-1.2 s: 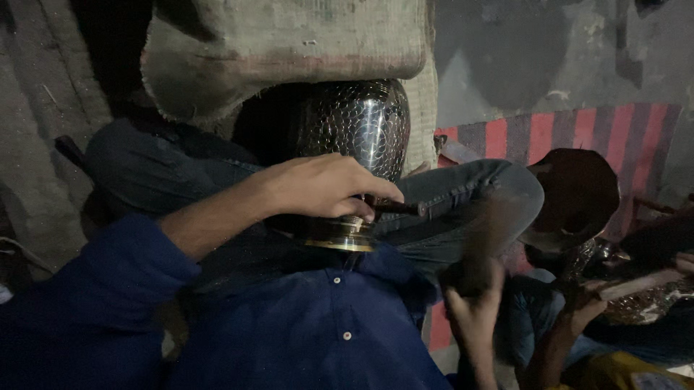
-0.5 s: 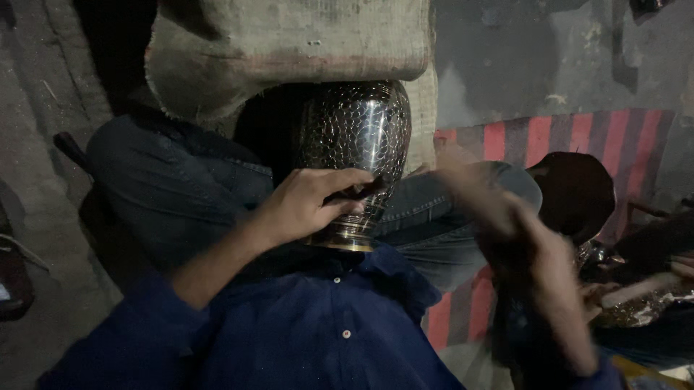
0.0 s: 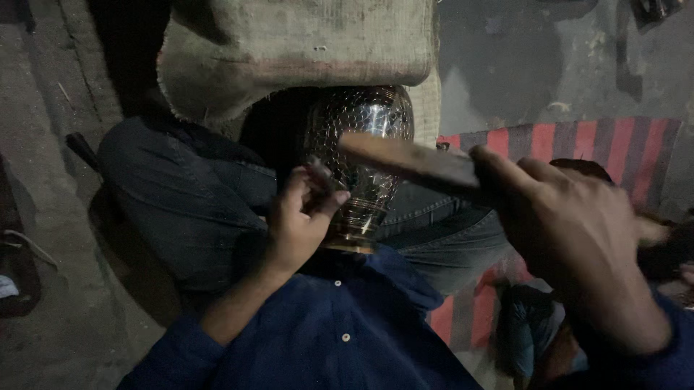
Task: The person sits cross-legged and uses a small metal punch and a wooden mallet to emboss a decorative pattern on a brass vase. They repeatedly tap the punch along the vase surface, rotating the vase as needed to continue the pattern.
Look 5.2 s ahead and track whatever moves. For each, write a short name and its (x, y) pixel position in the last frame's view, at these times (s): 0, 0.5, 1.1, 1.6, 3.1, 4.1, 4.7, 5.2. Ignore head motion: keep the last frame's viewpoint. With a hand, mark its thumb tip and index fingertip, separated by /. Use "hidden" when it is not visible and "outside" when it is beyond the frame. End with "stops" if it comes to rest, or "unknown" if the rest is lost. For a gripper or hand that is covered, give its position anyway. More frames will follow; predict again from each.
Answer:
small metal punch: (325, 179) (351, 187) (378, 183) (395, 185) (355, 162) (391, 190) (349, 183) (338, 182)
flat wooden mallet stick: (466, 177) (474, 180) (475, 192) (482, 196) (493, 183) (478, 227) (480, 172) (470, 156)
left hand: (347, 194)/(334, 174) (370, 202)/(356, 172) (376, 203)/(387, 165) (379, 206)/(400, 171) (371, 183)/(365, 150) (382, 210)/(406, 182) (367, 197)/(352, 167) (363, 190)/(347, 180)
right hand: (498, 198)/(489, 163) (488, 191)/(482, 151) (476, 226)/(485, 173) (482, 231)/(507, 179) (511, 218)/(514, 166) (465, 266)/(496, 227) (508, 197)/(486, 139) (505, 168)/(462, 126)

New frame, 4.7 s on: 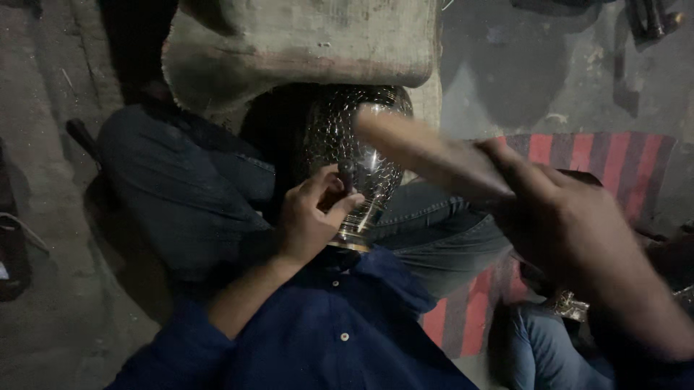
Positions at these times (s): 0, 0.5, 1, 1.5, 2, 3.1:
small metal punch: (347, 182) (336, 181) (375, 176) (384, 181) (342, 176) (260, 182)
flat wooden mallet stick: (477, 175) (468, 159) (477, 187) (490, 194) (465, 155) (325, 274)
left hand: (364, 196)/(350, 166) (360, 189)/(345, 179) (371, 198)/(382, 166) (371, 203)/(390, 168) (357, 192)/(349, 170) (289, 157)/(265, 136)
right hand: (503, 202)/(483, 143) (502, 172)/(460, 129) (494, 223)/(489, 168) (487, 226)/(503, 177) (485, 173)/(465, 127) (350, 263)/(337, 248)

